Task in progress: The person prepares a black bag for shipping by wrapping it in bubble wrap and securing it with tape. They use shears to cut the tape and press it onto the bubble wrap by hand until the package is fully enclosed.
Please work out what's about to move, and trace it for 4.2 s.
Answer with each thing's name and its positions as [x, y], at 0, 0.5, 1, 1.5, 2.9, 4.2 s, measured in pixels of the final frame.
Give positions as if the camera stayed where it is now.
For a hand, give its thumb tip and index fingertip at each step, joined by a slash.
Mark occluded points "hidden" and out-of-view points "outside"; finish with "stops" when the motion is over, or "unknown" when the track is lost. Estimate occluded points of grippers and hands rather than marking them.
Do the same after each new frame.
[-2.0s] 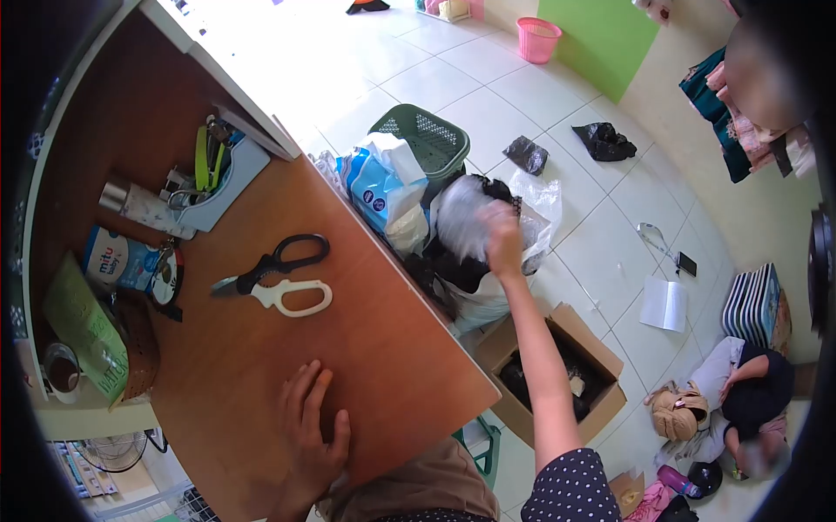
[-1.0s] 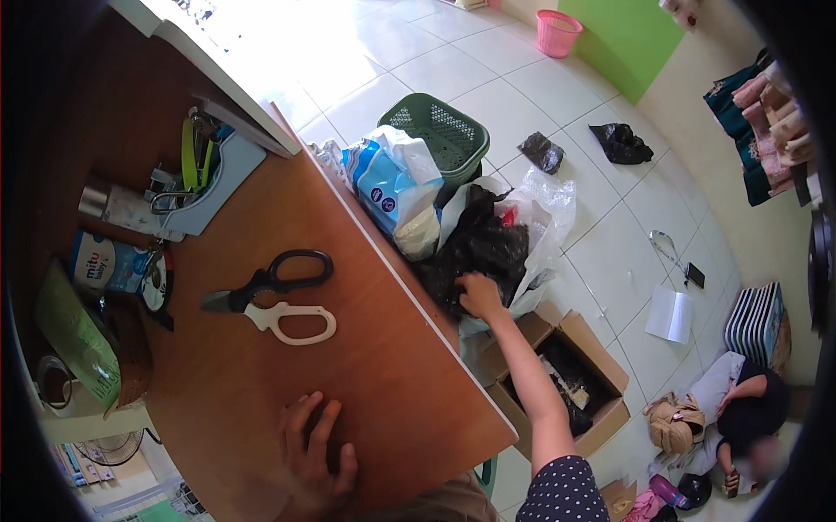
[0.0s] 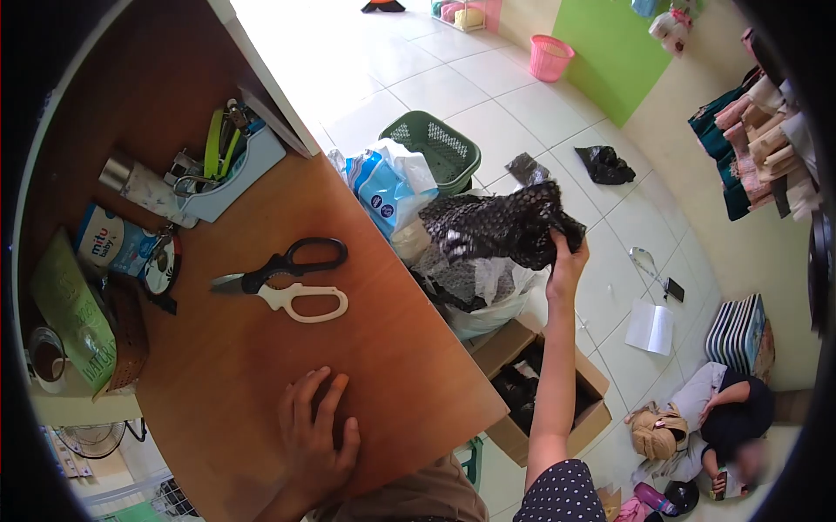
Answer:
clear bubble wrap sheet with red label: hidden hidden hidden [513, 228] [441, 229] [93, 446]
black bubble wrap piece: [503, 226] [441, 319] [486, 218] [458, 249] hidden hidden
left hand: [351, 426]/[340, 382] [330, 435]/[315, 391] [354, 425]/[341, 384] [351, 426]/[339, 385] [332, 450]/[289, 374] [126, 482]/[107, 454]
right hand: [552, 230]/[558, 221] [457, 411]/[435, 367] [480, 263]/[470, 247] [484, 252]/[493, 243] [580, 279]/[575, 227] [194, 482]/[143, 417]

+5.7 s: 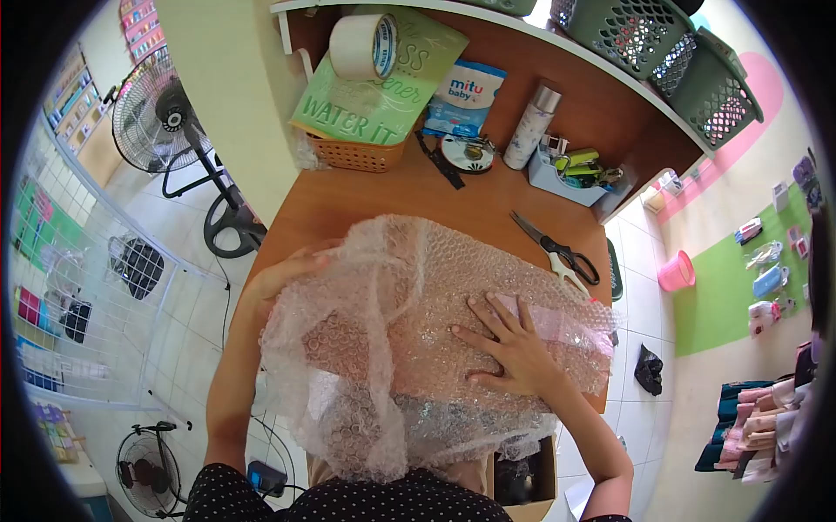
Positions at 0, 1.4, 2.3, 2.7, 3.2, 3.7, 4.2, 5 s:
clear bubble wrap sheet with red label: [425, 339] [445, 321] [456, 276] [450, 280] [443, 284] [390, 289] [460, 272] [417, 300]
black handbag: hidden hidden outside outside outside [550, 43] [361, 237] [324, 255]
black and white shears: [555, 252] [557, 254] [559, 218] stops
left hand: [314, 245]/[336, 242] [405, 366]/[398, 297] [433, 313]/[423, 248] unknown
right hand: [467, 378]/[459, 329] [572, 265]/[570, 244] [532, 308]/[549, 268] [561, 249]/[579, 216] unknown

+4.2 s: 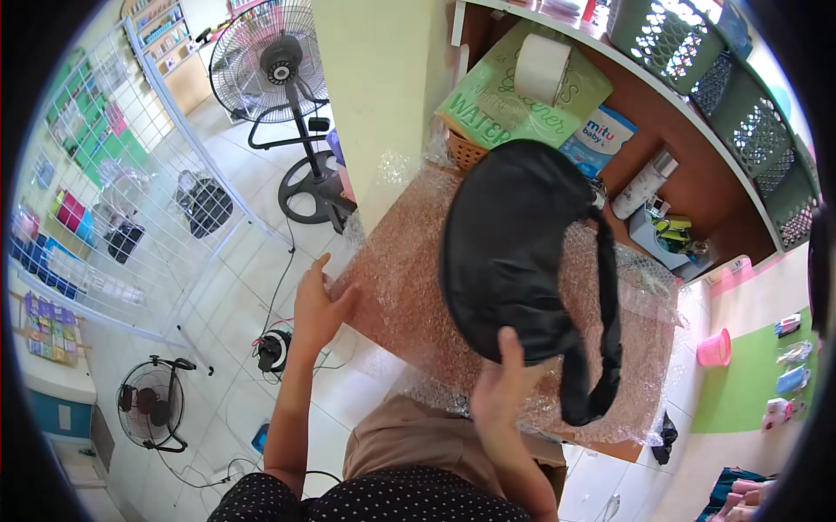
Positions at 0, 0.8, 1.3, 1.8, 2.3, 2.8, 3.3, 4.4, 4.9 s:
clear bubble wrap sheet with red label: [568, 307] [526, 323] [530, 288] [546, 286] [564, 267] [578, 270] [576, 265] [564, 292] [564, 297]
black handbag: [509, 254] [481, 263] [470, 260] [428, 282] [457, 284] [485, 317] [494, 311] [534, 343] [547, 356]
left hand: [353, 289]/[327, 254] [339, 290]/[332, 245] [337, 297]/[331, 247] [370, 330]/[353, 258] [450, 364]/[497, 310] [461, 423]/[518, 394] [470, 376]/[493, 360] [597, 405]/[594, 399] [551, 387]/[580, 342]
right hand: [505, 333]/[540, 318] [493, 396]/[548, 327] [528, 342]/[519, 304] [517, 353]/[498, 327] [534, 339]/[516, 300] [585, 341]/[606, 283] [679, 333]/[686, 330] [578, 429]/[600, 377] [625, 407]/[622, 410]

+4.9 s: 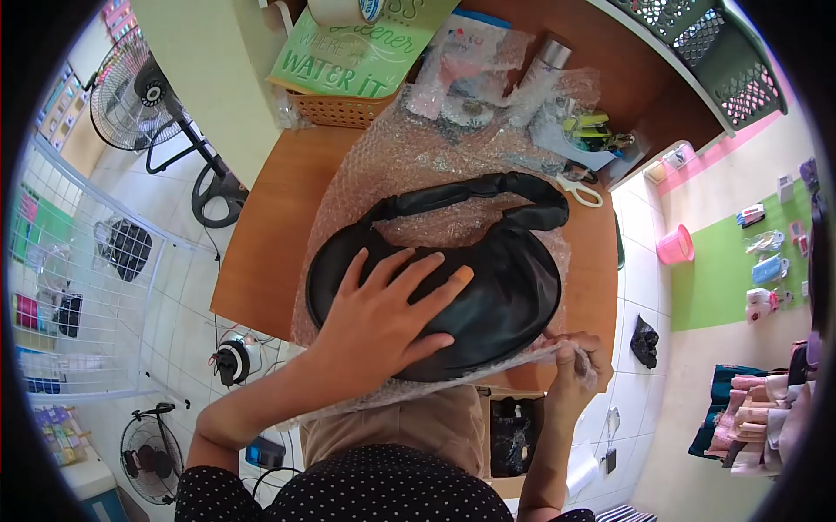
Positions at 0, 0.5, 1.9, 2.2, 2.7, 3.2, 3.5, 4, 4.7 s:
clear bubble wrap sheet with red label: [438, 228] [437, 232] [448, 242] [440, 237] [444, 239] [451, 234] [465, 228] [473, 215] [461, 226]
left hand: [440, 341]/[462, 279] [452, 370]/[486, 336] [426, 389]/[422, 378] [424, 385]/[422, 369] [404, 398]/[416, 376] [386, 376]/[382, 365] [384, 358]/[385, 353] [392, 355]/[394, 353] [398, 365]/[393, 357]
right hand: [554, 345]/[554, 348] [553, 397]/[546, 389] [514, 371]/[523, 360] [471, 391]/[479, 385] [483, 364]/[496, 366] [505, 373]/[513, 365] [561, 362]/[560, 358] [556, 324]/[560, 324] [500, 355]/[511, 348]

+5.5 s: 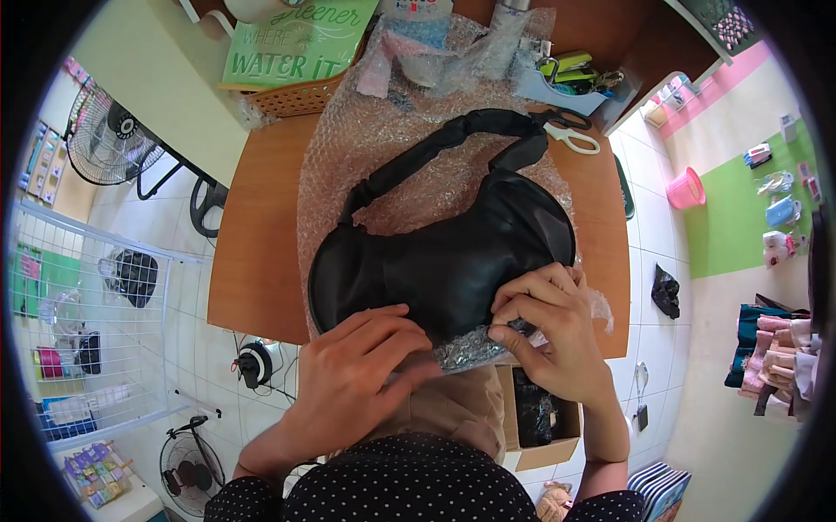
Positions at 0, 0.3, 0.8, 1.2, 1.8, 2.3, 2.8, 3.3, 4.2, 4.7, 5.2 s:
clear bubble wrap sheet with red label: [425, 193] [423, 189] [420, 190] [426, 195] [425, 191] [426, 187] [425, 192] [416, 196] [344, 155] [331, 164] [363, 212]
roll of clear packing tape: [261, 7] [261, 7] [261, 7] [261, 7] [261, 7] [261, 7] [261, 7] [261, 7] outside outside [311, 88]
left hand: [429, 368]/[420, 352] [415, 376]/[406, 361] [403, 385]/[377, 360] [406, 367]/[377, 354] [404, 348]/[383, 350] [401, 350]/[380, 352] [401, 345]/[379, 351] [401, 348]/[402, 338] [409, 364]/[451, 342] [411, 361]/[447, 339] [409, 365]/[443, 341]
right hand: [494, 336]/[504, 330] [459, 365]/[474, 349] [460, 357]/[469, 357] [463, 348]/[477, 342] [460, 341]/[491, 341] [505, 353]/[524, 341] [505, 331]/[530, 325] [504, 325]/[536, 324] outside outside unknown

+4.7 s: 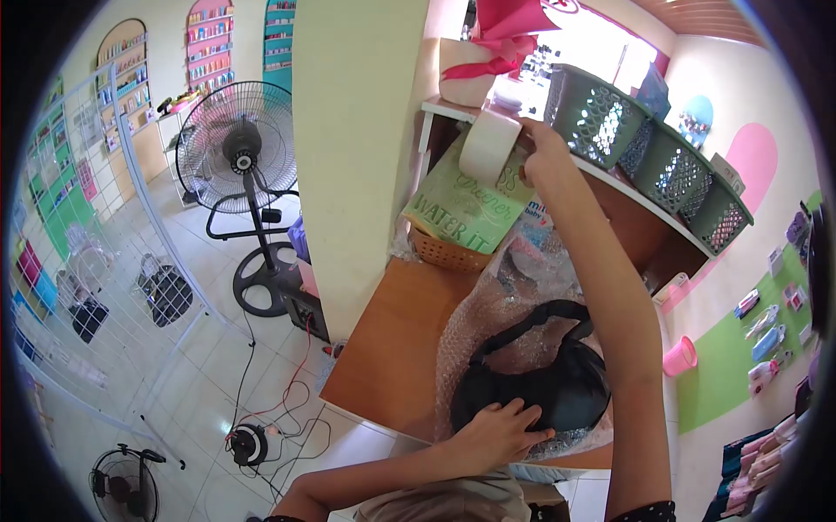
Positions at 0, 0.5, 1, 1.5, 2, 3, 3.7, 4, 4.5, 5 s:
clear bubble wrap sheet with red label: [503, 320] [511, 354] [517, 351] [518, 350] [523, 342] [528, 333] [529, 335] [548, 346] [546, 361] [553, 363]
roll of clear packing tape: [491, 146] [546, 280] [581, 461] [580, 459] [582, 459] [580, 465] [578, 457] [570, 460] [566, 501] [546, 495]
right hand: [510, 120]/[521, 130] [625, 98]/[598, 89] [594, 424]/[586, 433] [584, 420]/[577, 426] [582, 420]/[568, 429] [568, 423]/[560, 432] [561, 477]/[590, 433] [545, 492]/[599, 458] outside/[575, 492] [529, 510]/[558, 480]

